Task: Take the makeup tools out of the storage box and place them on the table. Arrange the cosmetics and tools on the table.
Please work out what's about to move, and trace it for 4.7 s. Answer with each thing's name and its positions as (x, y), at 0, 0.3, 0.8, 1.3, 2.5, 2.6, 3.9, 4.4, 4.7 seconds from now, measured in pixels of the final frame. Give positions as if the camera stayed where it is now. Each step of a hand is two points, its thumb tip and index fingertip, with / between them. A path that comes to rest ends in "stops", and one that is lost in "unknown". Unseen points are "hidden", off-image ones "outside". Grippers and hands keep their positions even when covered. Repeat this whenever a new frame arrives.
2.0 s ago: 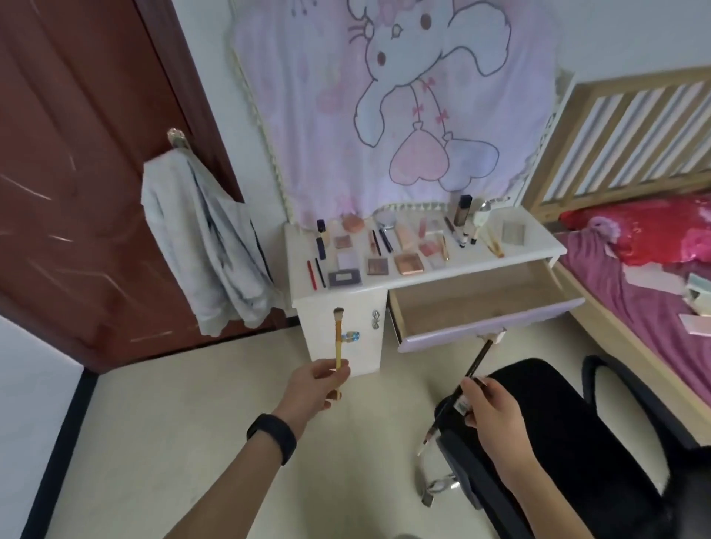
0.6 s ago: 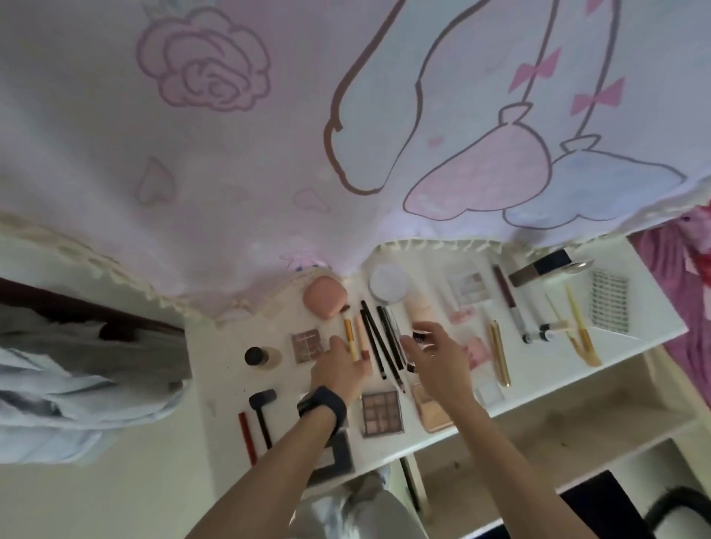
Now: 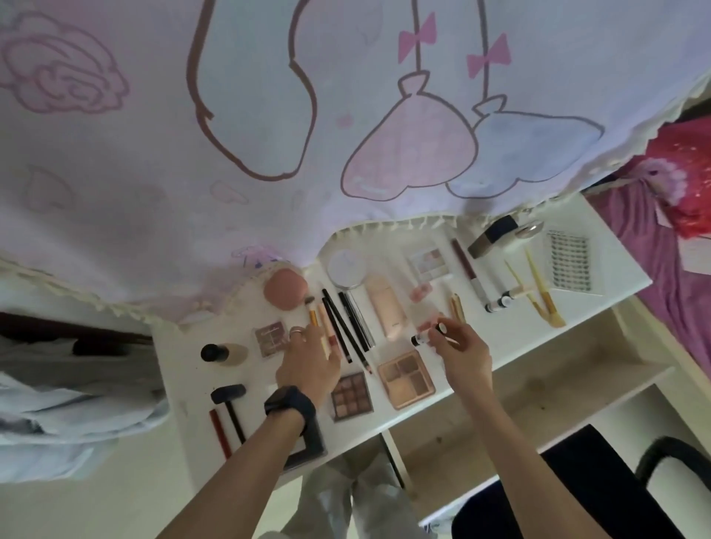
small dark bottle with white label: (427, 335) (424, 324) (426, 313) stops
lilac-fronted wooden drawer: (561, 441) (561, 441) (561, 441) (561, 441) (542, 435) (535, 426) (516, 358) stops
left hand: (333, 347)/(322, 331) (368, 356)/(365, 329) (385, 361)/(390, 324) (433, 381)/(444, 347) (434, 400)/(465, 369) (443, 399)/(468, 367) (503, 385)/(519, 352) (577, 286)/(583, 259) (575, 271)/(570, 245)
right hand: (433, 329)/(438, 321) (425, 327)/(428, 318) (424, 318)/(427, 298) (508, 389)/(525, 378) (546, 434)/(534, 431) (545, 425)/(537, 417) (558, 369)/(557, 350) (600, 272)/(614, 260) (571, 250)/(584, 217)

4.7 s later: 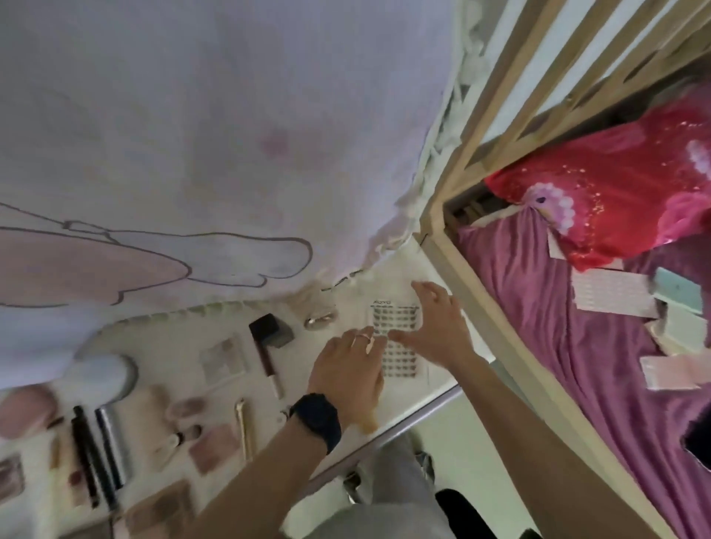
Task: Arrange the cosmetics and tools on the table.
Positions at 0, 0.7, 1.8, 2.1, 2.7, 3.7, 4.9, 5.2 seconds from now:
clear false eyelash case: (396, 337) (414, 293) (439, 352) (419, 366) (416, 369) (416, 366) (425, 388) (421, 377)
left hand: (378, 366)/(381, 328) (417, 319)/(381, 272) (444, 377)/(452, 356) (432, 384)/(408, 343) (420, 364)/(411, 334) (447, 398)/(418, 345) (395, 385)/(406, 350) (408, 378)/(399, 344)
right hand: (388, 331)/(414, 282) (426, 281)/(436, 272) (440, 314)/(431, 305) (433, 363)/(419, 335) (431, 398)/(413, 357) (445, 392)/(417, 354) (440, 425)/(428, 359) (443, 412)/(426, 358)

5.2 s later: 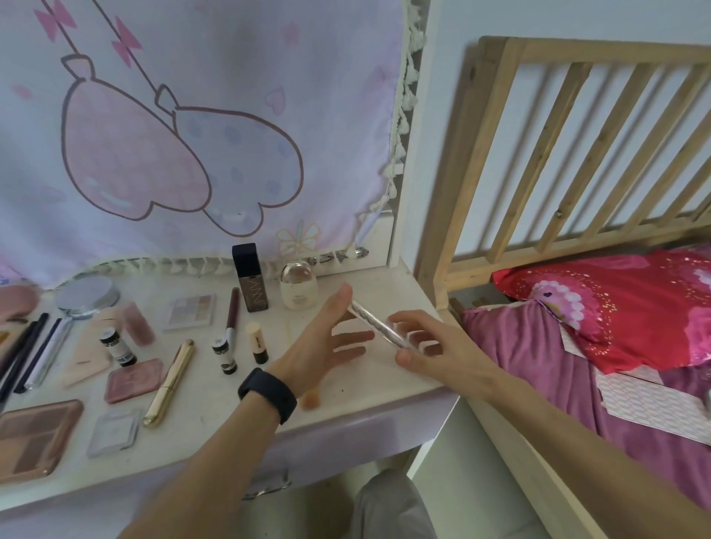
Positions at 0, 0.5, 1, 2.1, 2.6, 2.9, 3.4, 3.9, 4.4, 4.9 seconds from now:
clear false eyelash case: (378, 326) (391, 313) (379, 314) (408, 329) (443, 358) (430, 339) (425, 315) (418, 309) (409, 294) (409, 294)
left hand: (357, 285)/(364, 303) (383, 300)/(357, 264) (349, 287)/(353, 281) (363, 307)/(361, 302) (374, 303)/(353, 281) (347, 299)/(355, 286) (359, 339)/(347, 319) (357, 333)/(352, 314) (359, 321)/(357, 306) (353, 313)/(351, 297)
right hand: (394, 353)/(389, 320) (416, 303)/(387, 305) (454, 284)/(437, 297) (460, 305)/(456, 298) (448, 290)/(432, 275) (459, 299)/(466, 288) (462, 326)/(461, 307) (462, 318)/(457, 306) (460, 314)/(454, 312) (445, 312)/(445, 305)

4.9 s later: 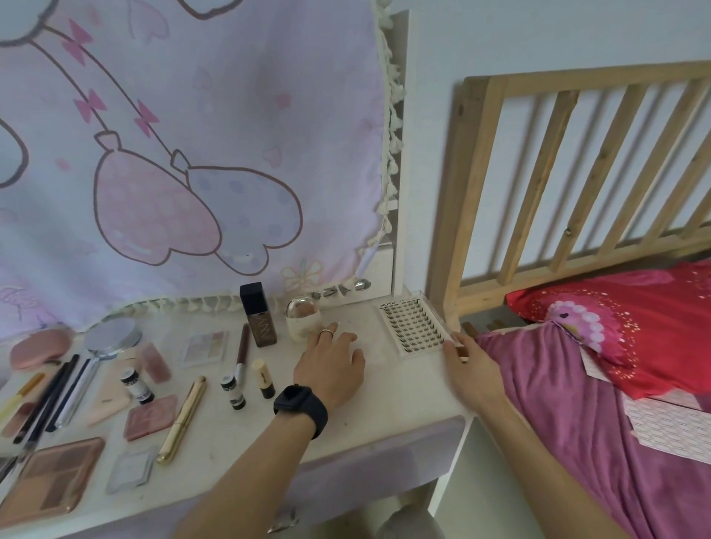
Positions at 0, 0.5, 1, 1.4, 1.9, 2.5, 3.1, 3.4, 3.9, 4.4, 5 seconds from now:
cream white oval bottle: (303, 322) (303, 322) (303, 322) (303, 321) (270, 360) (279, 428) (276, 432) (266, 431) (260, 438) stops
shiny silver domed cap: (301, 308) (301, 308) (301, 308) (304, 302) (300, 342) (306, 411) (301, 423) (286, 425) (283, 426) (286, 421) (295, 418)
left hand: (356, 346)/(354, 329) (343, 346)/(350, 330) (239, 334)/(244, 343) (231, 329)/(242, 351) (258, 351)/(267, 343) (253, 401)/(263, 424) (250, 385)/(247, 438) (251, 389)/(267, 422) (236, 390)/(240, 442) (235, 394)/(237, 447) (232, 404)/(256, 426)
right hand: (448, 342)/(450, 333) (425, 343)/(438, 326) (301, 325)/(303, 281) (305, 314)/(305, 293) (293, 352)/(294, 330) (279, 398)/(289, 430) (284, 406)/(289, 420) (273, 428)/(273, 412) (288, 445)/(272, 422) (278, 445)/(277, 399) (291, 433)/(276, 413)

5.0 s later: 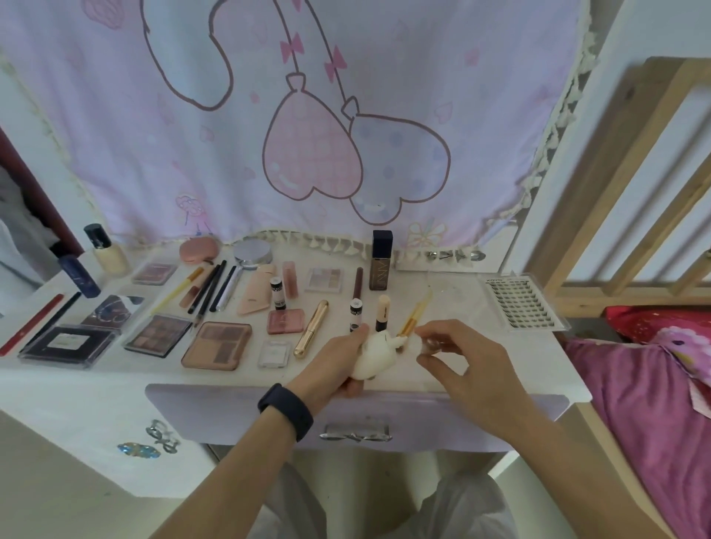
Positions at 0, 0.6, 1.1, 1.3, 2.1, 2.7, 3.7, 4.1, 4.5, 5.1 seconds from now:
cream white oval bottle: (374, 356) (394, 285) (414, 272) (416, 280) (422, 280) (426, 276) (419, 275) stops
shiny silver domed cap: (429, 346) (461, 319) (443, 332) (443, 334) (443, 336) (443, 336) (411, 297) (411, 303) (413, 300) (408, 298)
yellow fluffy makeup brush: (413, 320) (413, 320) (413, 320) (413, 320) (413, 320) (413, 320) (413, 320) (413, 320) (426, 331) (433, 335)
left hand: (366, 324)/(378, 349) (404, 282)/(393, 268) (418, 280)/(413, 258) (420, 285)/(410, 260) (419, 279)/(419, 261) (413, 270)/(422, 247) (381, 289)/(382, 280) (417, 345)/(407, 337) (428, 345)/(415, 341) (422, 354)/(422, 349)
right hand: (421, 358)/(418, 335) (449, 332)/(468, 310) (434, 340)/(444, 317) (435, 343)/(444, 323) (436, 348)/(443, 329) (436, 349)/(443, 332) (411, 300)/(411, 291) (413, 307)/(408, 297) (419, 303)/(418, 287) (432, 348)/(430, 344)

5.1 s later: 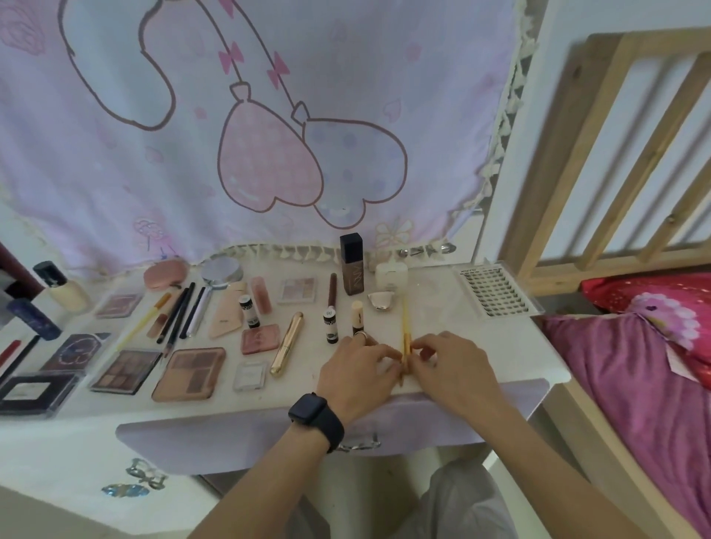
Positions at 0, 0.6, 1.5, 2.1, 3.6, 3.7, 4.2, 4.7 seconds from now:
yellow fluffy makeup brush: (407, 337) (423, 345) (414, 366) stops
thin yellow detail brush: (402, 339) (398, 358) stops
brown square foundation bottle: (353, 278) (353, 278) (353, 278) (353, 278) (321, 300) (324, 310) (365, 331) (367, 331)
black square cap: (351, 248) (351, 248) (351, 248) (351, 248) (352, 289) (355, 296) (381, 322) (382, 323)
left hand: (400, 356)/(401, 350) (399, 356)/(402, 340) (378, 361)/(380, 348) (346, 339)/(356, 318) (325, 301)/(319, 288) (327, 317)/(320, 304) (358, 336)/(349, 329) (358, 338)/(352, 331)
right hand: (410, 348)/(408, 344) (419, 366)/(417, 359) (372, 301)/(378, 297) (377, 269)/(385, 249) (330, 303)/(338, 277) (335, 315)/(340, 289) (379, 274)/(396, 324) (388, 287)/(403, 319)

